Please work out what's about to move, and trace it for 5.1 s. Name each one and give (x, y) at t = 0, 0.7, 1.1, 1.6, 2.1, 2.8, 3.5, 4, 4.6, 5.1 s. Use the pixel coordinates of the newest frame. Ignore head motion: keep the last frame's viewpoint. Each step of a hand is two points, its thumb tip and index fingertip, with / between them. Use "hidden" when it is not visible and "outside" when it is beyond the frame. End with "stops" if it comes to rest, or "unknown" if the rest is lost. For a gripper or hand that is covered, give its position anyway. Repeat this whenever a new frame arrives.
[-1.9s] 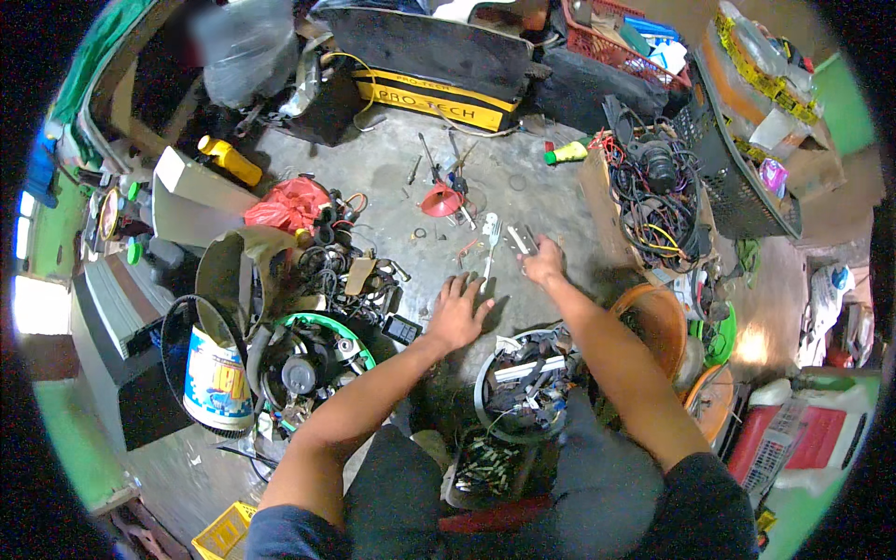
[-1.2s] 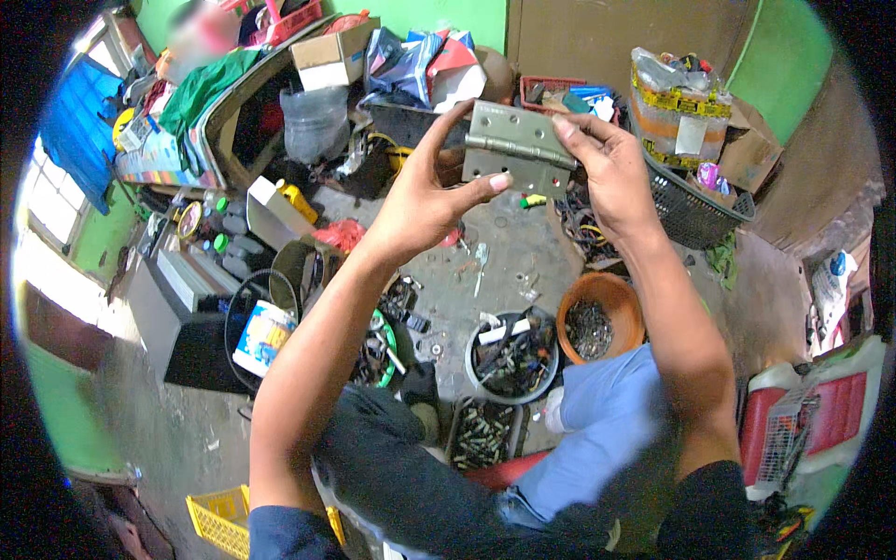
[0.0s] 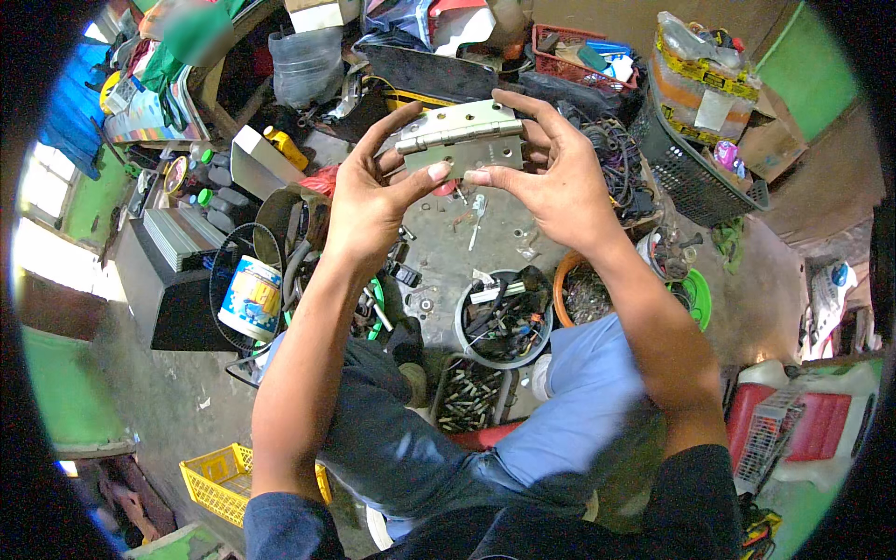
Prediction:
steel door hinge: (462, 139) (527, 115) (538, 124) (555, 149) (530, 250) (516, 323) (520, 311) stops
left hand: (452, 167)/(423, 111) (512, 139)/(497, 114) (513, 135)/(502, 118) (530, 151)/(516, 143) (502, 245)/(497, 243) (509, 335)/(498, 339) (501, 331)/(497, 329) (431, 349)/(437, 327) (458, 259)/(454, 246) (463, 276)/(462, 266)
right hand: (478, 176)/(496, 102) (556, 112)/(565, 88) (575, 124)/(584, 107) (571, 150)/(572, 140) (548, 255)/(562, 232) (515, 329)/(537, 305) (516, 330)/(534, 306) (594, 311)/(598, 275) (552, 238)/(549, 229) (531, 249)/(529, 240)

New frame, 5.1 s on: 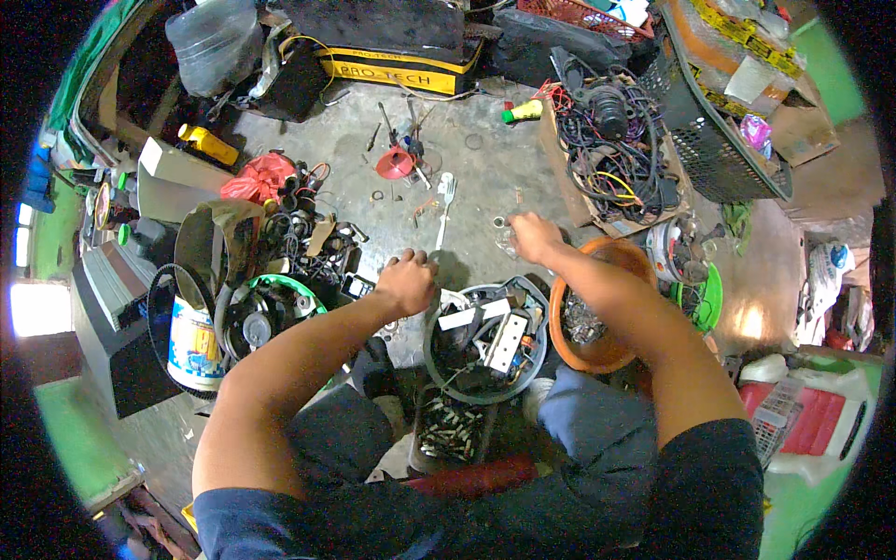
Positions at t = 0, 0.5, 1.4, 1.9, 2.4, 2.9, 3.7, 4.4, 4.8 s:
small metal ring fitting: (500, 223) (499, 217) (505, 338) (633, 455) (695, 372) (666, 285) (642, 307) (624, 289) (685, 350)
left hand: (430, 288)/(429, 272) (452, 263)/(452, 243) (490, 290)/(487, 257) (619, 366)/(611, 308) (651, 319)/(646, 288) (626, 256)/(629, 232) (600, 241)/(600, 250) (580, 230)/(596, 225) (653, 311)/(649, 313)
right hand: (516, 241)/(513, 228) (499, 226)/(505, 220) (512, 307)/(526, 269) (615, 427)/(652, 391) (667, 371)/(683, 323) (645, 276)/(647, 255) (645, 300)/(655, 294) (617, 272)/(630, 258) (667, 333)/(664, 325)

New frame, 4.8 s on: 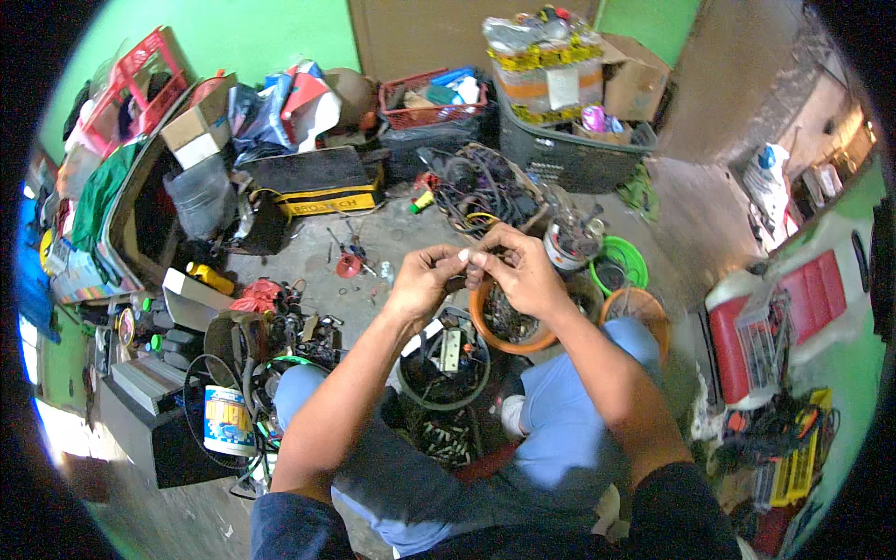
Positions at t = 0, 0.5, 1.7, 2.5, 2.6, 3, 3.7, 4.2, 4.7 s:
small metal ring fitting: (470, 255) (519, 269) (588, 278) hidden hidden hidden hidden hidden hidden
left hand: (466, 255)/(474, 260) (516, 263)/(519, 268) (504, 284)/(506, 291) (557, 383)/(556, 368) (555, 390)/(555, 373) (562, 391)/(560, 376) (577, 404)/(578, 390) (558, 405)/(562, 398) (560, 385)/(559, 386)
right hand: (473, 259)/(478, 259) (527, 274)/(532, 267) (590, 274)/(587, 272) (578, 386)/(585, 372) (575, 381)/(584, 361) (574, 381)/(585, 368) (608, 428)/(611, 421) (582, 418)/(592, 412) (574, 395)/(568, 395)

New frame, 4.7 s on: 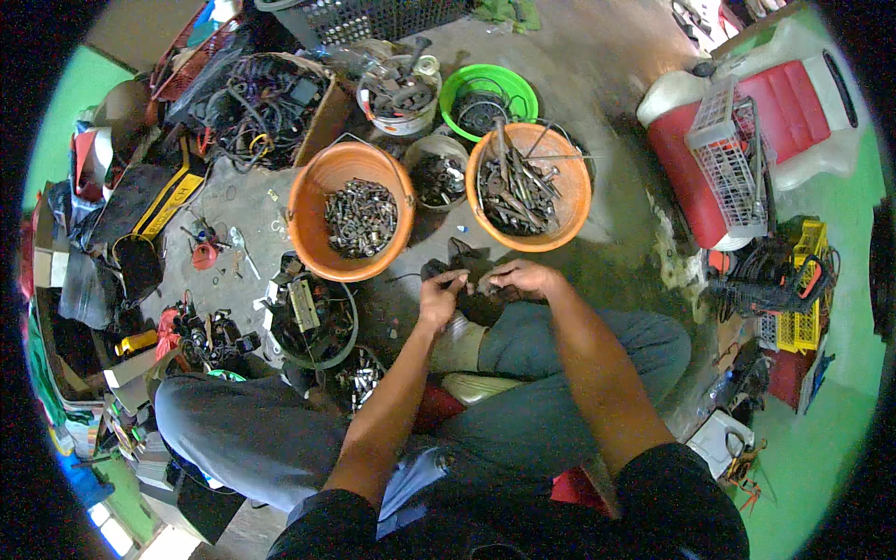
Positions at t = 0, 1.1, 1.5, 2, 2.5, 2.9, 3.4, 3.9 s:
round metal part with small hardware: (486, 286) (376, 278) (398, 327) (411, 347) (628, 261) (584, 206) (595, 226) (575, 251)
left hand: (464, 277)/(466, 276) (352, 275)/(355, 243) (368, 312)/(372, 281) (400, 363)/(401, 334) (530, 250)/(512, 230) (549, 204)/(544, 195) (535, 196)/(529, 189) (528, 216)/(524, 205)
right hand: (489, 282)/(485, 281) (395, 297)/(372, 260) (426, 341)/(405, 317) (440, 352)/(417, 320) (649, 258)/(650, 229) (593, 210)/(597, 196) (599, 216)/(602, 215) (583, 248)/(584, 243)

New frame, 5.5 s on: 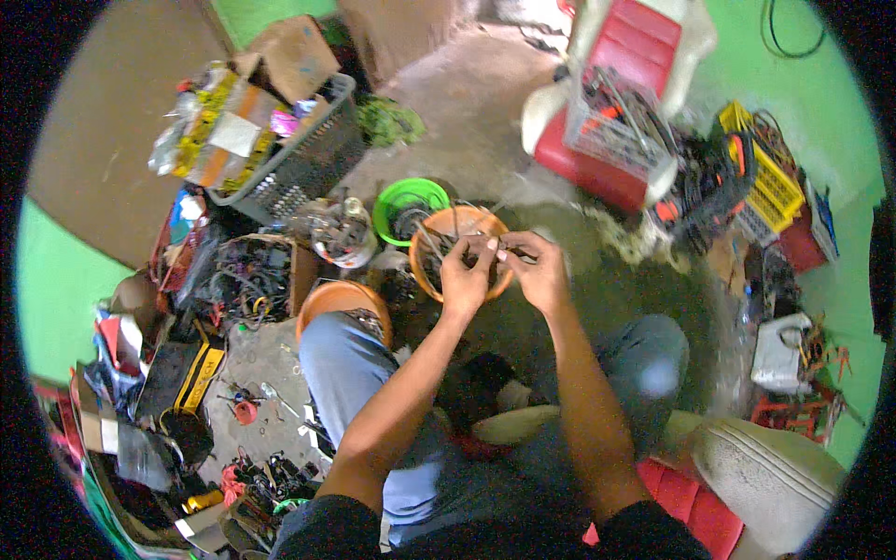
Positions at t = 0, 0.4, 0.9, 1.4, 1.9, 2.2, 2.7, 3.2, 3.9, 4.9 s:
round metal part with small hardware: (500, 251) (397, 244) (459, 242) (428, 249) (465, 237) (474, 241) (447, 274) hidden hidden hidden
left hand: (495, 241)/(491, 245) (383, 236)/(390, 230) (383, 232)/(393, 226) (414, 242)/(426, 238) (388, 261)/(402, 265) (399, 250)/(412, 255) (392, 272)/(405, 275) (428, 355)/(421, 356) (418, 369)/(410, 374) (425, 329)/(425, 321)
right hand: (500, 254)/(503, 240) (410, 252)/(400, 226) (455, 223)/(442, 214) (433, 255)/(428, 238) (464, 239)/(463, 226) (474, 240)/(477, 235) (443, 275)/(445, 273) (438, 338)/(438, 332) (425, 343)/(425, 333) (442, 287)/(437, 289)

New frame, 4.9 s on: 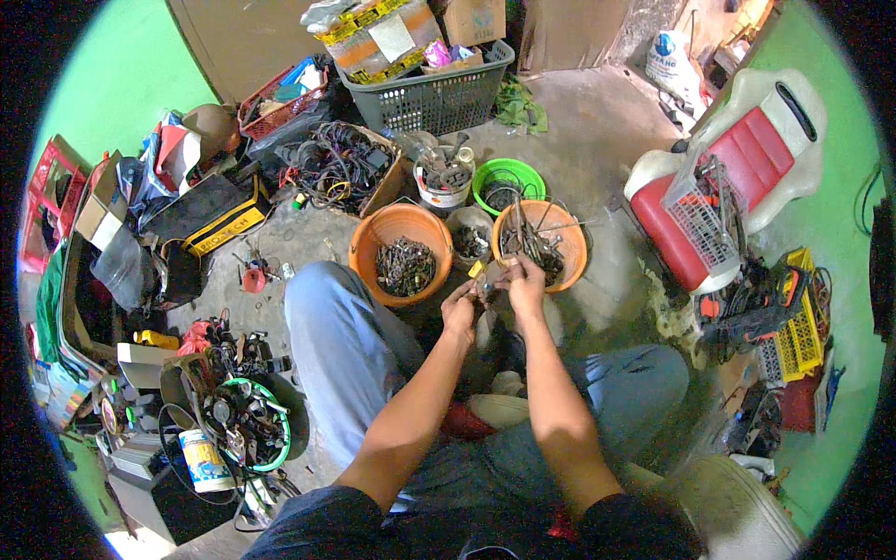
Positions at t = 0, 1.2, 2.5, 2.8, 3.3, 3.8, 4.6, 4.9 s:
small yellow piece: (476, 269) (476, 249) (436, 263) (440, 255) (451, 243) (461, 243) (494, 241) hidden
small flat metal bracket with hole: (483, 287) (472, 274) (446, 282) (449, 272) (451, 268) (456, 274) (444, 269) (449, 264)
left hand: (471, 289)/(475, 283) (465, 271)/(478, 260) (426, 261)/(437, 260) (424, 255)/(440, 256) (437, 252)/(453, 256) (446, 257)/(453, 252) (428, 259)/(434, 252) (431, 260)/(435, 254)
right hand: (508, 261)/(501, 260) (486, 252)/(487, 254) (511, 252)/(485, 250) (502, 227)/(480, 227) (451, 250)/(451, 234) (466, 251)/(460, 238) (507, 229)/(498, 226) (494, 236)/(491, 246)

